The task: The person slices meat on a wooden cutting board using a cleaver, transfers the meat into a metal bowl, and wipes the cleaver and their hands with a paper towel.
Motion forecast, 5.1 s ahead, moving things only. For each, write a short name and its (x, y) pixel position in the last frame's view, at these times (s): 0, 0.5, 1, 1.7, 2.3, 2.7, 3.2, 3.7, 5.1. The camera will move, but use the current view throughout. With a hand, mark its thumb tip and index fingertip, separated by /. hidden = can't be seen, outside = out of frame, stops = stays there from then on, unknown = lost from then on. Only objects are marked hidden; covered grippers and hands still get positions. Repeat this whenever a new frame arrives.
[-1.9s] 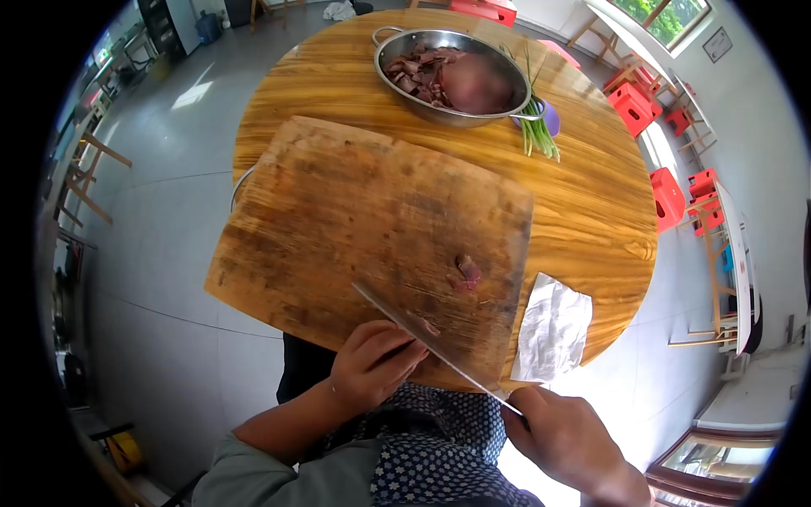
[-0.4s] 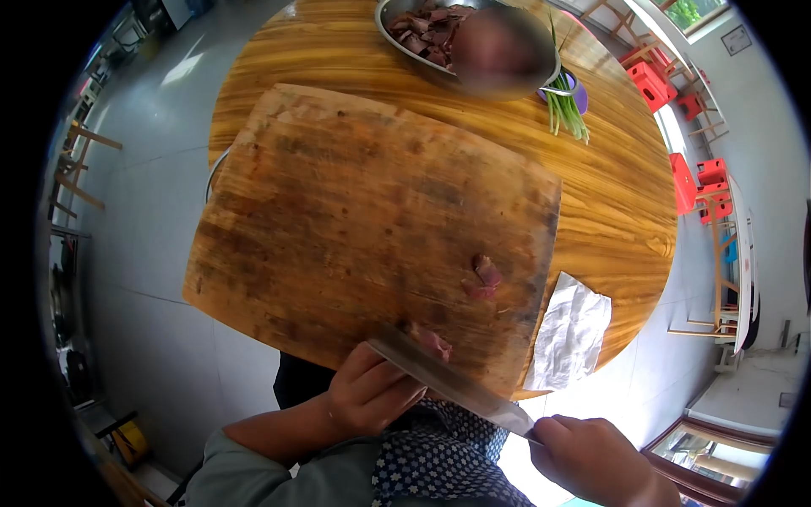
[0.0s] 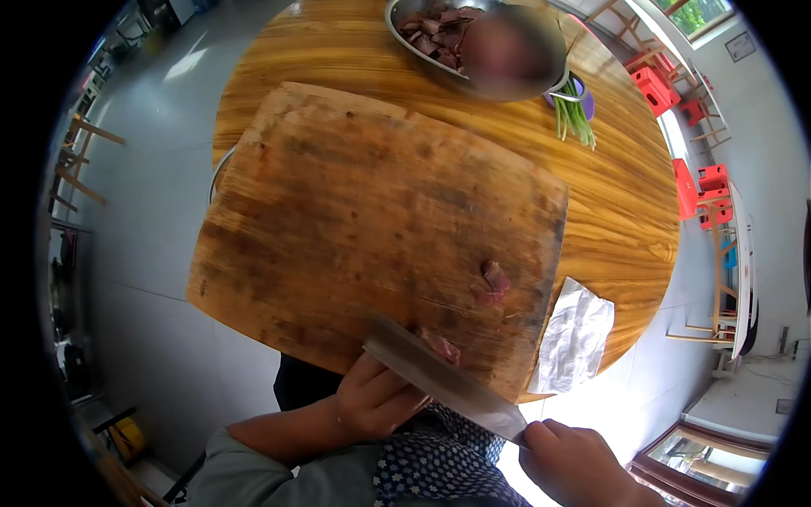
steel cleaver: (446, 382) (450, 378) (449, 371) (423, 333) (480, 372) (441, 391) (457, 394) (408, 371) (399, 345)
chunk of meat: (437, 347) (439, 349) (439, 345) (455, 370) (437, 362) (437, 353) (436, 351) (434, 348) (429, 342)
right hand: (521, 447)/(526, 438) (523, 452)/(532, 442) (514, 436)/(523, 423) (492, 385)/(500, 363) (542, 455)/(558, 446) (521, 464)/(535, 454) (545, 462)/(552, 456) (505, 449)/(513, 436) (494, 417)/(504, 404)

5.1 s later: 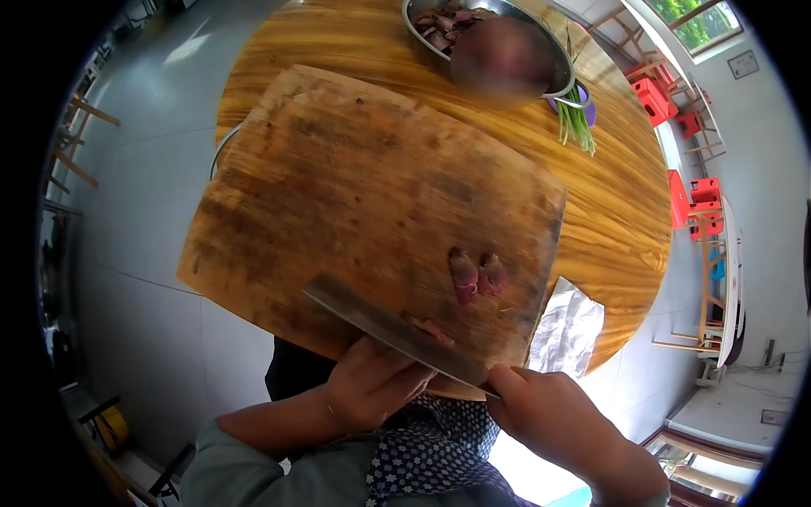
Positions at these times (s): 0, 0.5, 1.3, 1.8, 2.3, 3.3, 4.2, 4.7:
steel cleaver: (398, 335) (381, 330) (440, 367) (428, 377) (450, 390) (446, 380) (452, 368) (453, 357)
left hand: (430, 376)/(435, 356) (432, 380)/(441, 363) (426, 377)/(436, 370) (414, 378)/(421, 368) (418, 378)/(426, 367) (413, 377)/(422, 366) (425, 380)/(433, 363) (427, 374)/(435, 365)
right hand: (491, 409)/(501, 396) (485, 391)/(484, 374) (522, 445)/(538, 439) (512, 451)/(522, 440) (533, 448)/(538, 442) (525, 442)/(531, 435) (533, 432)/(541, 422) (532, 421)/(542, 410)

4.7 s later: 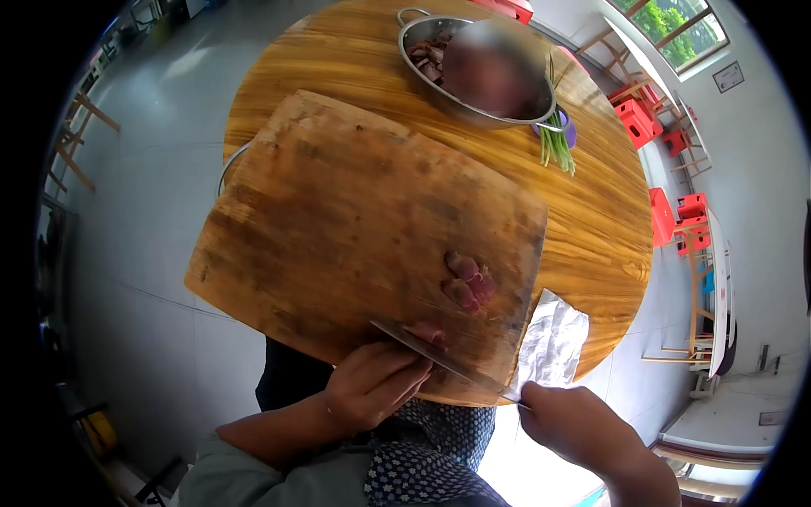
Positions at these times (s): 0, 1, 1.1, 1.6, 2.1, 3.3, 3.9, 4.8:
steel cleaver: (444, 360) (570, 306) (571, 333) (558, 360) (573, 379) (561, 387) (520, 372) (451, 395)
chunk of meat: (426, 340) (424, 360) (416, 362) (416, 362) (416, 362) (419, 362) (433, 376) (438, 350)
bunch of meat slices: (468, 281) (468, 281) (468, 281) (478, 285) (450, 203) hidden hidden hidden
left hand: (420, 374)/(428, 363) (417, 386)/(426, 369) (422, 359)/(441, 329) (456, 303)/(480, 274) (474, 210)/(470, 191) (432, 386)/(437, 374) (439, 397)/(442, 385) (429, 384)/(437, 377)
right hand: (521, 419)/(530, 409) (543, 390)/(545, 386) (541, 405)/(543, 406) (522, 427)/(524, 424) (543, 436)/(543, 431) (524, 451)/(526, 444) (526, 448)/(537, 440) (527, 463)/(534, 453)

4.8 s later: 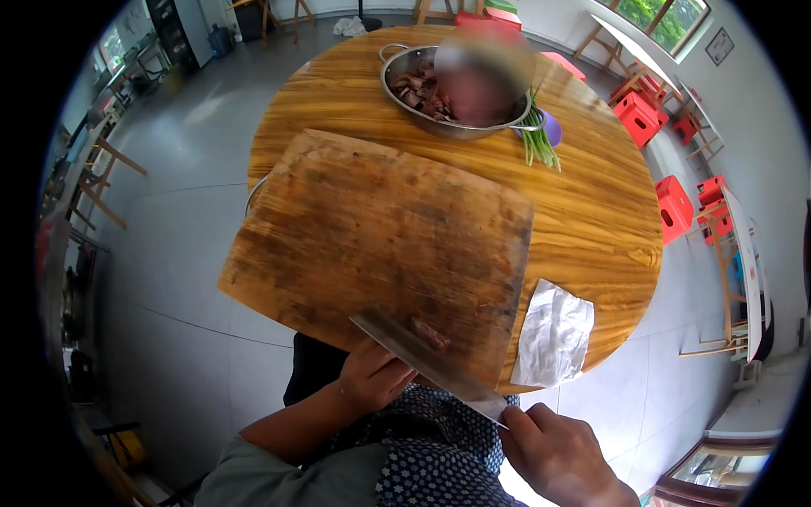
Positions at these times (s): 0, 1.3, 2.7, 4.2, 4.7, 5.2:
steel cleaver: (430, 364) (444, 363) (408, 330) (421, 358) (445, 370) (445, 369)
right hand: (510, 436)/(515, 425) (512, 430)/(521, 427) (484, 388)/(493, 379) (497, 430)/(511, 422) (522, 427)/(533, 426) (512, 423)/(522, 421)

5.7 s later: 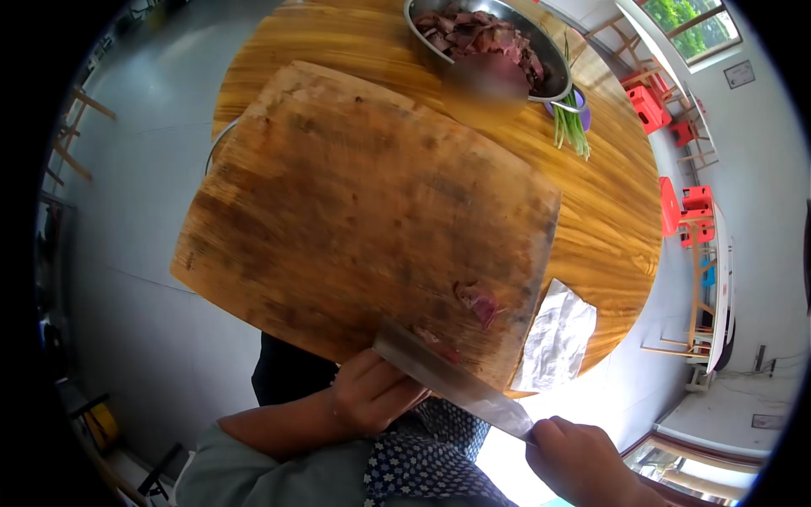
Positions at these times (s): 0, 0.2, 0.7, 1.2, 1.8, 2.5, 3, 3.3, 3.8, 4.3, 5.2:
steel cleaver: (454, 383) (410, 353) (384, 334) (473, 348) (444, 388) (442, 363) (438, 393) (472, 400) (438, 386) (441, 383) (428, 350)
chunk of meat: (436, 345) (435, 344) (430, 325) (439, 355) (436, 346) (437, 348) (437, 349) (438, 347) (437, 346) (437, 346) (443, 338)
left hand: (427, 383)/(431, 366) (428, 380)/(432, 364) (432, 379)/(436, 363) (432, 381)/(435, 376) (419, 376)/(424, 366) (428, 378)/(434, 368) (415, 383)/(421, 376) (414, 383)/(423, 377) (412, 384)/(421, 375) (409, 384)/(420, 376) (425, 377)/(433, 370)
right hand: (516, 438)/(525, 430) (498, 420)/(507, 409) (483, 403)/(487, 390) (539, 438)/(552, 429) (527, 459)/(535, 454) (513, 432)/(523, 427) (528, 455)/(534, 449) (552, 459)/(556, 456) (523, 444)/(528, 439) (522, 446)/(528, 442) (507, 422)/(512, 412)

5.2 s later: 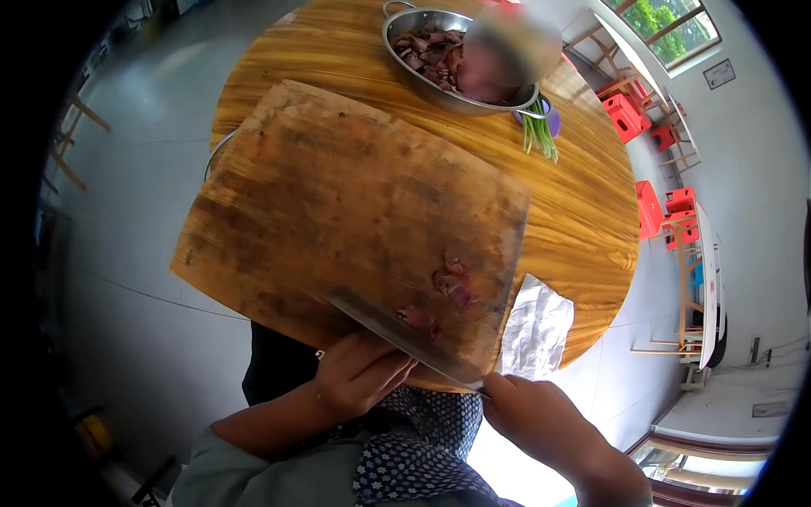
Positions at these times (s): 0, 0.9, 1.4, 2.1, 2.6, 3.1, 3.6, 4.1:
steel cleaver: (405, 337) (440, 351) (410, 370) (390, 366) (403, 362) (414, 363) (428, 365) (433, 364)
chunk of meat: (418, 323) (415, 341) (414, 336) (411, 339) (410, 332) stops
left hand: (403, 361)/(409, 352) (410, 362)/(410, 357) (404, 365)/(405, 352) (388, 378)/(394, 347) (396, 365)/(404, 344) (400, 361)/(404, 348) (398, 361)/(404, 343) (395, 355)/(396, 343)
right hand: (485, 405)/(490, 396) (509, 425)/(523, 420) (496, 438)/(505, 430) (492, 421)/(495, 413) (496, 414)/(501, 408) (493, 410)/(497, 403) (501, 410)/(507, 405) (512, 424)/(517, 419)

